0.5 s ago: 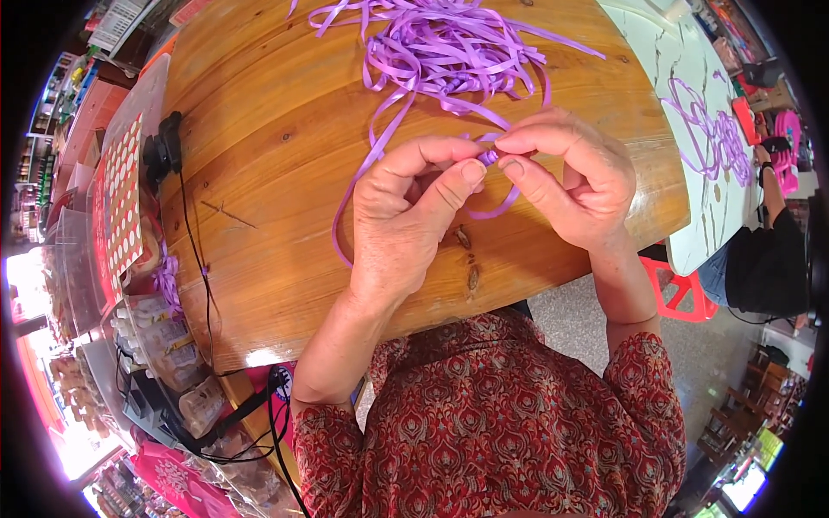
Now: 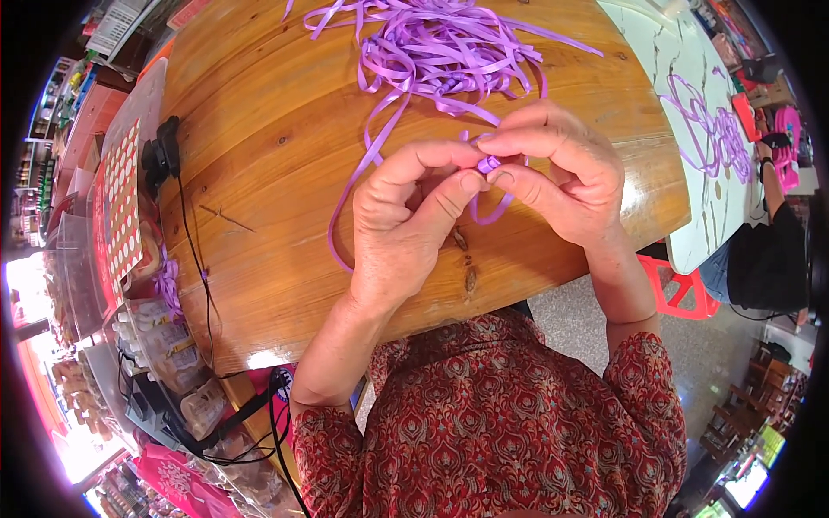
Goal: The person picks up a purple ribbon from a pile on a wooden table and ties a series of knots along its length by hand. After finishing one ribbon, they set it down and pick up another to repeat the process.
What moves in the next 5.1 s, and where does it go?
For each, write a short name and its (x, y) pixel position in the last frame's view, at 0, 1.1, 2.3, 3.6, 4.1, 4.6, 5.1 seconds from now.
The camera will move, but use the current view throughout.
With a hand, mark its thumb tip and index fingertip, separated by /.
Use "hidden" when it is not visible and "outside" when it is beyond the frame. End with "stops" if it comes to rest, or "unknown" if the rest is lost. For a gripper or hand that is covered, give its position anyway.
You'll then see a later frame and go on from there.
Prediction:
purple ribbon: (488, 164) (478, 171) (477, 165) (479, 171) (483, 175) (482, 188) (500, 215)
left hand: (470, 183)/(474, 159) (455, 177)/(466, 166) (454, 175)/(458, 159) (473, 188)/(469, 170) (476, 194)/(471, 172) (475, 203)/(468, 188) (492, 230)/(488, 212)
right hand: (499, 175)/(494, 148) (521, 166)/(522, 136) (495, 172)/(494, 151) (514, 191)/(516, 169) (499, 187)/(500, 166) (499, 196)/(496, 172) (515, 236)/(520, 210)

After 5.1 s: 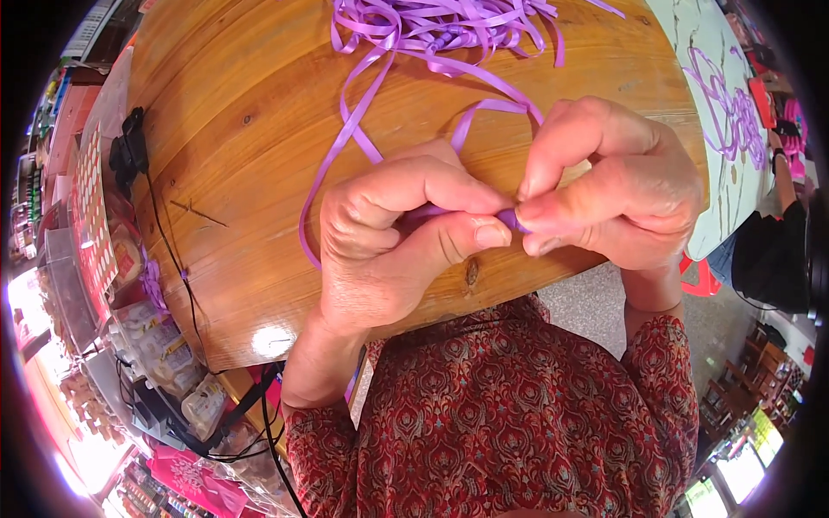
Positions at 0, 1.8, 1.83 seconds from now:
right hand: (529, 246)/(539, 217) (509, 251)/(483, 219) (508, 252)/(481, 221)

